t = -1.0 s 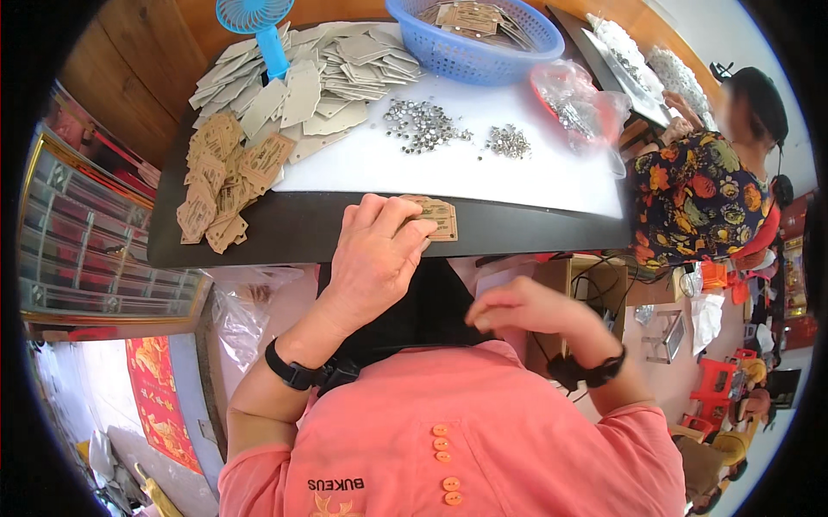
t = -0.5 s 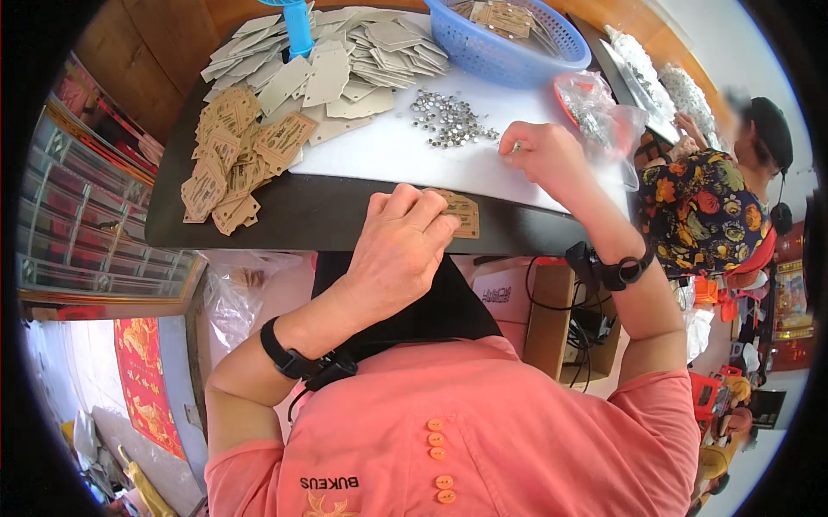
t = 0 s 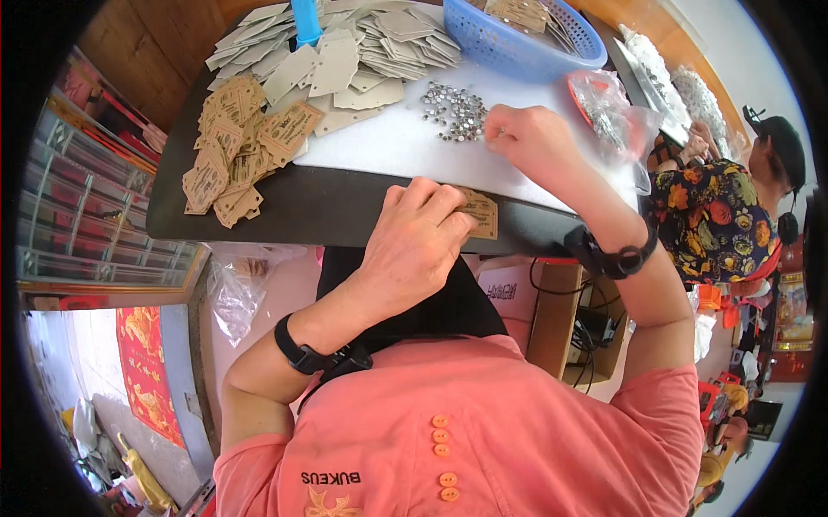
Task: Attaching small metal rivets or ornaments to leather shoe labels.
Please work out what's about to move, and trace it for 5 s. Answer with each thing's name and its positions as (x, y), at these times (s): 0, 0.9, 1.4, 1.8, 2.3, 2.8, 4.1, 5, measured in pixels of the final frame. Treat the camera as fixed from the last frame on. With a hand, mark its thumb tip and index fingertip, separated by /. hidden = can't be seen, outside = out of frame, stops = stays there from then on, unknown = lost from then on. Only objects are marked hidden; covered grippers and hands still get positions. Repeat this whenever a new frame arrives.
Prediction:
brown printed leather shoe label: (475, 215) (479, 215) (483, 224) (487, 225) (492, 227) (494, 229) (485, 218) (487, 217)
left hand: (453, 240)/(470, 224) (458, 236)/(470, 220) (461, 251)/(476, 230) (461, 252)/(477, 234) (463, 259)/(477, 239) (468, 253)/(475, 240) (457, 242)/(469, 226) (457, 242)/(467, 228)
right hand: (497, 139)/(496, 136) (512, 173)/(512, 172) (521, 230)/(521, 228) (516, 227)/(515, 225) (515, 224)/(520, 225) (516, 217)/(520, 217) (503, 154)/(505, 152) (497, 196)/(499, 197)

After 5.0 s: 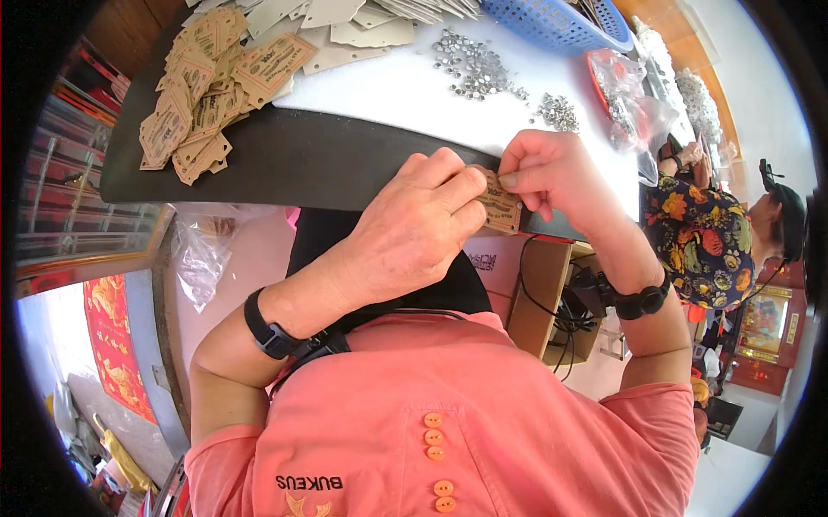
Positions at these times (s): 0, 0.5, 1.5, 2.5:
left hand: (460, 228)/(474, 214) (459, 228)/(469, 219) (454, 233)/(468, 223) (443, 229)/(455, 215)
right hand: (508, 180)/(510, 181) (504, 183)/(508, 182) (489, 117)/(488, 109) (502, 129)/(499, 125)

